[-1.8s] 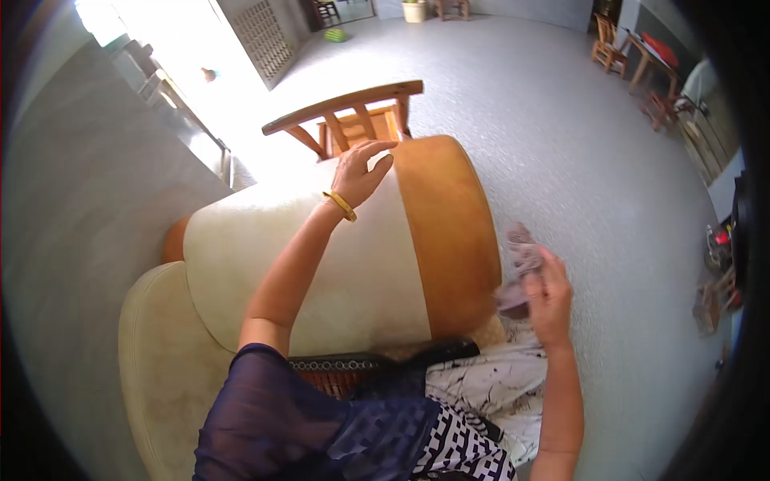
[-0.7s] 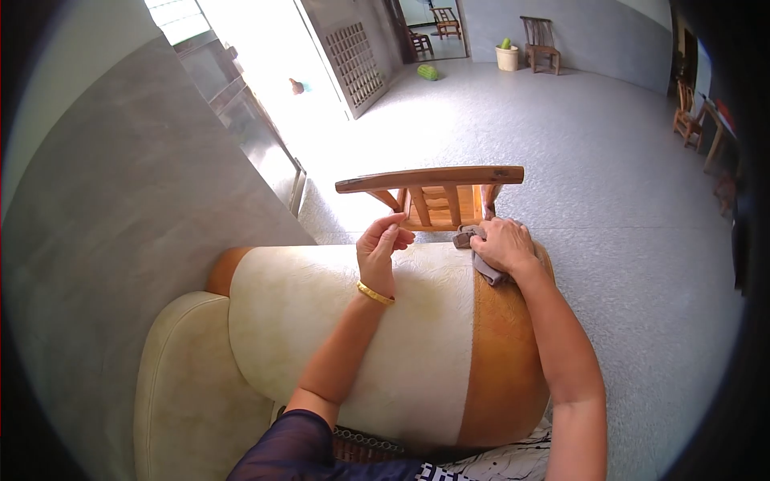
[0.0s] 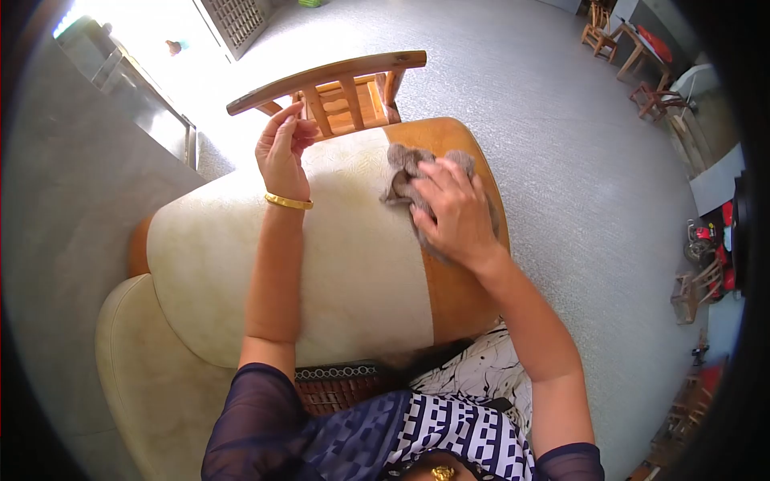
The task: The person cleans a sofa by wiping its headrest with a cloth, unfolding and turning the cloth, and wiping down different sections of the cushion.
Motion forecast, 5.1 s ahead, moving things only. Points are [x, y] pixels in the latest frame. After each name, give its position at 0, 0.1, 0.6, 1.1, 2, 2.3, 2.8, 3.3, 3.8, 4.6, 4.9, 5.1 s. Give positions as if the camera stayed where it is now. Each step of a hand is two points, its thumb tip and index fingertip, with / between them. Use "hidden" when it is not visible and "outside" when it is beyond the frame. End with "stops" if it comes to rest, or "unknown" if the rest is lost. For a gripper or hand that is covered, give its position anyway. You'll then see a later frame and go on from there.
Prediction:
gray-brown cleaning cloth: [428, 183] [436, 211] [434, 211] [406, 136] [450, 229] [480, 271] [477, 170] [471, 132] [493, 182] [503, 281] [513, 293] [515, 257]
left hand: [290, 117]/[300, 106] [290, 117]/[300, 106] [280, 121]/[290, 105] [283, 122]/[296, 107] [286, 122]/[296, 106] [289, 123]/[301, 108] [308, 120]/[329, 108] [383, 166]/[389, 148] [410, 192]/[403, 142] [408, 181]/[388, 139] [419, 179]/[387, 143] unknown
right hand: [417, 210]/[420, 189] [428, 245]/[429, 222] [425, 237]/[422, 208] [394, 120]/[403, 122] [435, 266]/[435, 236] [474, 299]/[480, 272] [478, 160]/[481, 144] [463, 107]/[455, 119] [497, 156]/[477, 165] [509, 269]/[495, 265] [510, 307]/[519, 280] [511, 270]/[519, 240]

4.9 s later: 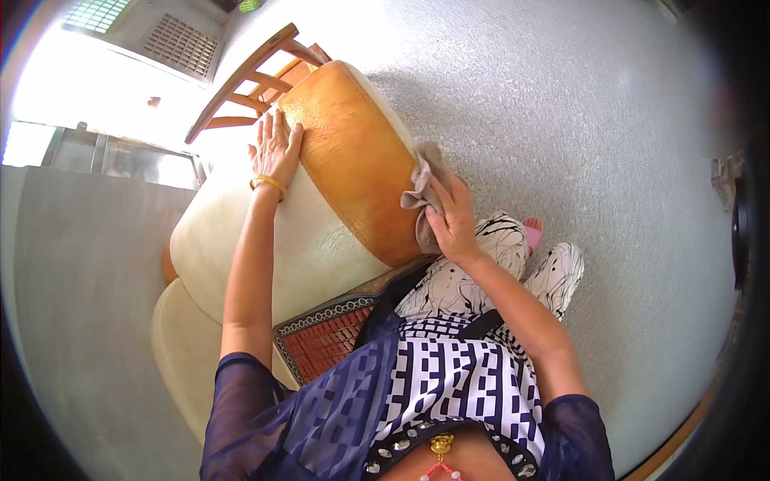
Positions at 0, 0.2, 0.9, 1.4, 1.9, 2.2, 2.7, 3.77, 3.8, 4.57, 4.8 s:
gray-brown cleaning cloth: [426, 192] [399, 155] [360, 110] [431, 195] [367, 100] [367, 83] [395, 122] [407, 147] [408, 147] [440, 179] [454, 203]
right hand: [429, 208]/[429, 177] [400, 169]/[395, 137] [358, 120]/[353, 94] [430, 222]/[428, 194] [360, 98]/[356, 78] [352, 62]/[348, 62] [393, 112]/[384, 110] [395, 126]/[391, 126] [397, 130]/[393, 129] [427, 177]/[425, 179] [434, 188]/[432, 191]

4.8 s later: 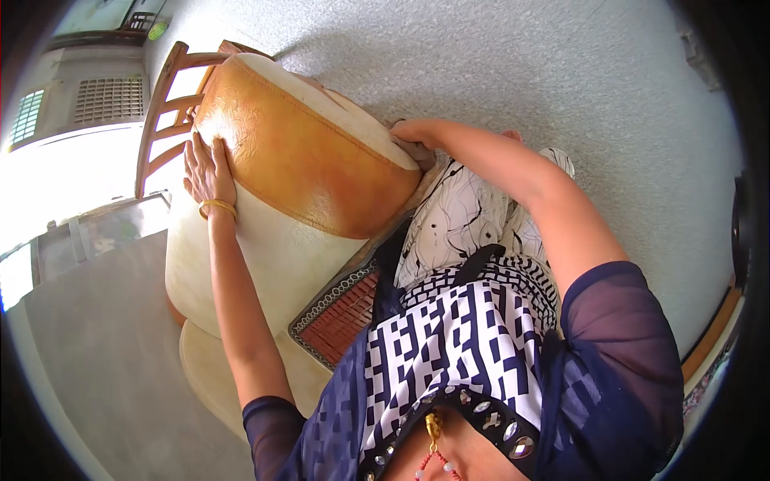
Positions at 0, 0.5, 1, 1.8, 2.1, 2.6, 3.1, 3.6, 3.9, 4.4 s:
gray-brown cleaning cloth: [414, 147] [398, 149] [286, 139] [311, 223] [298, 220] [294, 202] [264, 232] [236, 254] [224, 231] [210, 180]
left hand: [218, 139]/[194, 132] [217, 141]/[192, 134] [218, 140]/[190, 136] [215, 143]/[189, 138] [177, 172]/[169, 146] [246, 223]/[251, 207] [236, 246]/[225, 232] [173, 244]/[165, 231] [229, 217]/[188, 202] [231, 154]/[201, 136]
right hand: [387, 139]/[387, 142] [387, 136]/[385, 139] [288, 171]/[258, 145] [298, 188]/[282, 195] [296, 144]/[251, 167] [356, 101]/[305, 128] [287, 175]/[281, 158] [217, 199]/[213, 179] [255, 155]/[236, 126] [278, 163]/[254, 130]

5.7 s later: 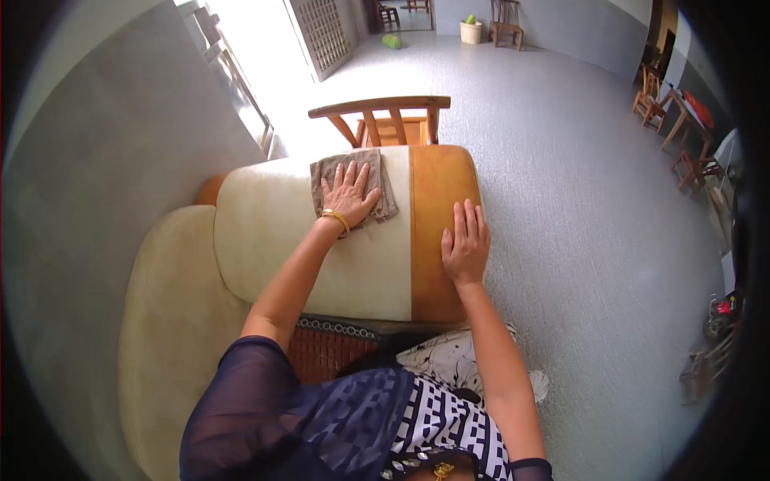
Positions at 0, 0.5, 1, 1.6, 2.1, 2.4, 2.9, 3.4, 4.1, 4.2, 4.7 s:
gray-brown cleaning cloth: [354, 189] [390, 243] [370, 176] [285, 167] [238, 178] [219, 186] [223, 187] [241, 188] [300, 180] [308, 176] [393, 165]
left hand: [378, 193]/[364, 166] [414, 258]/[416, 225] [394, 170]/[384, 151] [299, 152]/[290, 154] [241, 165]/[236, 166] [224, 170]/[212, 173] [231, 174]/[215, 176] [254, 175]/[236, 171] [322, 170]/[304, 157] [332, 168]/[315, 154] [420, 164]/[412, 144]

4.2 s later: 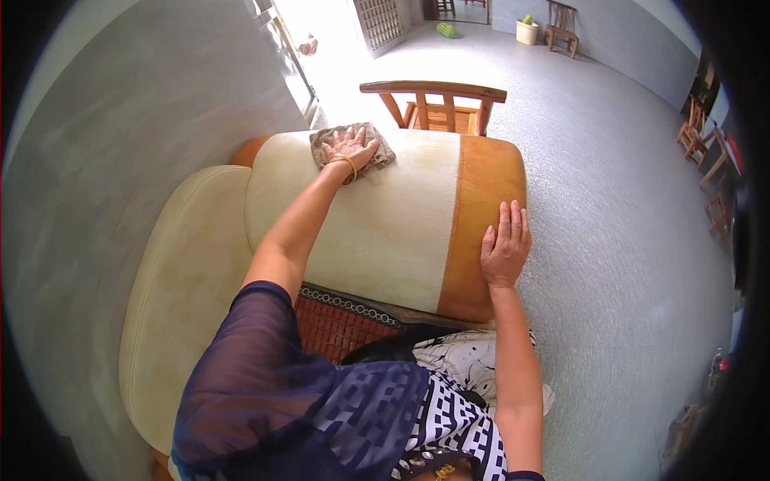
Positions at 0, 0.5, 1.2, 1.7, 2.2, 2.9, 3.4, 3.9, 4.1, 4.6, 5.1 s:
gray-brown cleaning cloth: [353, 149] [441, 150] [432, 229] [421, 283] [341, 239] [268, 228] [294, 241] [351, 256] [377, 263] [442, 282] [369, 274]
left hand: [378, 144]/[362, 128] [469, 153]/[463, 132] [450, 263]/[458, 222] [421, 312]/[440, 298] [362, 257]/[349, 223] [276, 226]/[258, 213] [310, 242]/[285, 227] [380, 275]/[359, 246] [403, 289]/[392, 258] [445, 314]/[462, 300] [369, 300]/[382, 291]

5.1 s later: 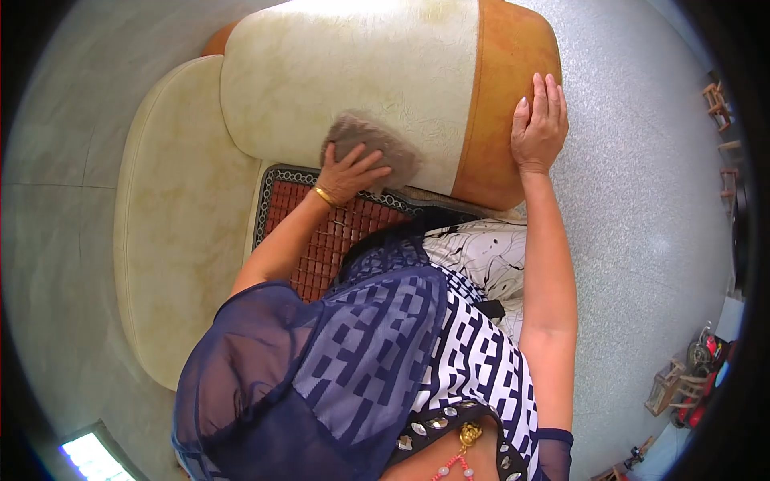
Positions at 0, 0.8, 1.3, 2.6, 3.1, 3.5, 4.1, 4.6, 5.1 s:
gray-brown cleaning cloth: [371, 152] [258, 147] [254, 136] [314, 50] [424, 45] [435, 38] [434, 9] outside outside
left hand: [372, 182]/[387, 170] [272, 161]/[254, 141] [263, 145]/[244, 124] [362, 46]/[338, 20] [474, 72]/[472, 33] [484, 54]/[479, 25] [484, 11]/outside outside outside

